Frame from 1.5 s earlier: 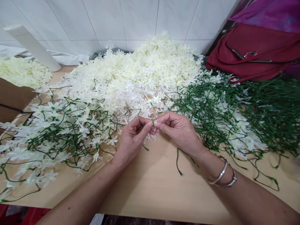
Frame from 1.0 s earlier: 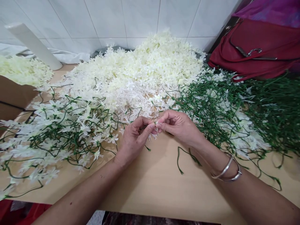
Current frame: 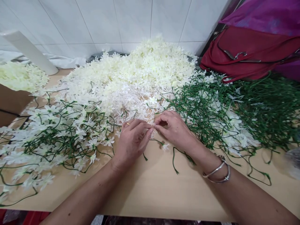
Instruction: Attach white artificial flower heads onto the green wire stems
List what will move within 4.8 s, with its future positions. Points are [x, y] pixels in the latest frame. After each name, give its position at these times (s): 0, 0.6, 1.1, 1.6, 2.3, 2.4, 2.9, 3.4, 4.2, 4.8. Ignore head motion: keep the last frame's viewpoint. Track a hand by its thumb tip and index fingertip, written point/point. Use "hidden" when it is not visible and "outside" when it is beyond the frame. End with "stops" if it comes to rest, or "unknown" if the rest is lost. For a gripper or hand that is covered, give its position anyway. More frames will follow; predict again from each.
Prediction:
left hand: [151, 129]/[153, 131] [139, 121]/[142, 116] [144, 115]/[146, 116] [150, 112]/[149, 116] [152, 117]/[152, 120] [151, 117]/[151, 119] [151, 116]/[153, 115] [155, 116]/[152, 118] stops
right hand: [155, 125]/[156, 128] [161, 117]/[161, 117] [161, 116]/[160, 118] [160, 114]/[162, 114] [156, 118]/[157, 120] [157, 117]/[157, 119] [157, 117]/[158, 118] [160, 117]/[159, 120] [160, 117]/[159, 120] [158, 118]/[159, 121]

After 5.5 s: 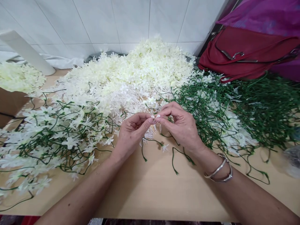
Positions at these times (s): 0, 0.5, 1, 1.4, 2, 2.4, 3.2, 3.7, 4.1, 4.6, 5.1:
green wire stem: [144, 139] [145, 141] [146, 139] [146, 129] [146, 133] [145, 133] [145, 135] [145, 133] [145, 136] [146, 136] hidden
white flower head: [165, 148] [165, 148] [166, 135] [150, 144] [159, 144] [161, 140] [161, 141] [159, 140] [160, 141] [160, 144] hidden
white flower head: [155, 117] [159, 111] [161, 111] [159, 118] [156, 119] [154, 119] [153, 119] [153, 119] [154, 120] [155, 121] hidden
left hand: [156, 119]/[155, 120] [153, 147]/[159, 150] [153, 145]/[153, 151] [153, 120]/[149, 121] [154, 122]/[150, 124] [155, 119]/[149, 124] [154, 120]/[149, 124] [153, 119]/[149, 124] [154, 121]/[150, 126] [155, 122]/[151, 125] [128, 105]/[140, 105]
right hand: [156, 117]/[158, 119] [161, 112]/[164, 113] [160, 109]/[165, 112] [158, 117]/[159, 118] [156, 118]/[157, 120] [152, 118]/[155, 120] [151, 119]/[154, 120] [153, 120]/[155, 119] [151, 122]/[155, 122] [151, 122]/[154, 121] [159, 113]/[158, 117]

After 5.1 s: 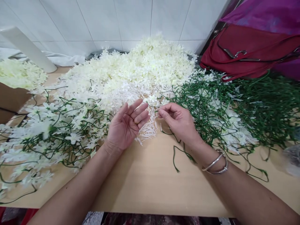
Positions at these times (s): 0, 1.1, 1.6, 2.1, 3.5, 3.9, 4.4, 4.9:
green wire stem: hidden hidden hidden hidden [144, 105] [153, 106] [145, 117] [149, 117]
left hand: [130, 102]/[142, 103] [153, 120]/[153, 122] [157, 126]/[159, 126] [147, 117]/[151, 116] [139, 108]/[138, 107] [148, 115]/[148, 113] [145, 113]/[151, 112] [152, 119]/[155, 120]
right hand: [160, 111]/[159, 115] [164, 112]/[161, 108] [171, 105]/[168, 105] [167, 110]/[163, 112] [188, 91]/[193, 93] [157, 119]/[153, 122] [147, 134]/[148, 135] [161, 110]/[162, 109]

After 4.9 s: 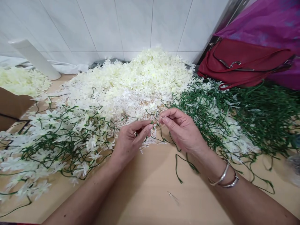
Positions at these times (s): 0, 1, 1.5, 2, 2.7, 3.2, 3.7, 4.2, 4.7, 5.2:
green wire stem: [149, 124] [150, 127] [151, 131] [160, 149] stops
white flower head: hidden hidden hidden hidden hidden [152, 102] [156, 117] [157, 120] [159, 122] [161, 123]
thin white plastic stamen: [160, 119] [159, 121] [159, 124] [171, 114] [168, 115] [172, 111] hidden hidden hidden hidden
left hand: [153, 127]/[155, 128] [152, 126]/[155, 129] [152, 126]/[154, 131] [155, 128]/[160, 125] [152, 107]/[156, 105] [149, 101]/[150, 104] [154, 118]/[155, 121] [155, 118]/[154, 121] [158, 119]/[156, 123] [162, 121]/[160, 124]
right hand: [162, 119]/[162, 117] [157, 123]/[162, 124] [155, 125]/[156, 124] [167, 112]/[170, 113] [166, 114]/[165, 114] [169, 110]/[169, 110] [161, 118]/[162, 118] [167, 120]/[169, 121] [166, 123]/[166, 124] [166, 122]/[163, 125]

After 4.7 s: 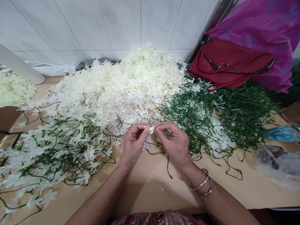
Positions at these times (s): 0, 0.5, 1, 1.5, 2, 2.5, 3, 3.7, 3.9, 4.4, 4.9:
right hand: [158, 129]/[158, 132] [157, 130]/[155, 133] [158, 130]/[156, 132] [157, 130]/[153, 135] [156, 133]/[152, 137] [159, 129]/[158, 131] [158, 128]/[157, 124] [162, 125]/[162, 119] [158, 128]/[158, 122] [155, 129]/[155, 129] [155, 128]/[156, 131]

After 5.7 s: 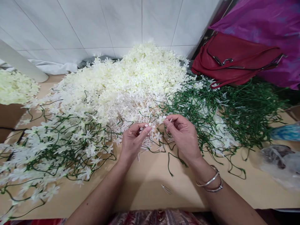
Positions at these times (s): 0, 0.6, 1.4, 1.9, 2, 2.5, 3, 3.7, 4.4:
white flower head: [161, 119] [150, 126] [152, 127] [155, 126] stops
left hand: [151, 127]/[150, 128] [148, 125]/[145, 124] [151, 126]/[149, 126] [153, 130]/[153, 130] [154, 129]/[153, 129] [153, 127]/[153, 128] [153, 131]/[156, 130] stops
right hand: [164, 120]/[164, 120] [159, 127]/[157, 127] [156, 129]/[155, 132] [159, 128]/[159, 131] [158, 129]/[158, 132] [157, 128]/[157, 130] [158, 129]/[157, 125] [160, 130]/[157, 131] [159, 127]/[160, 131]

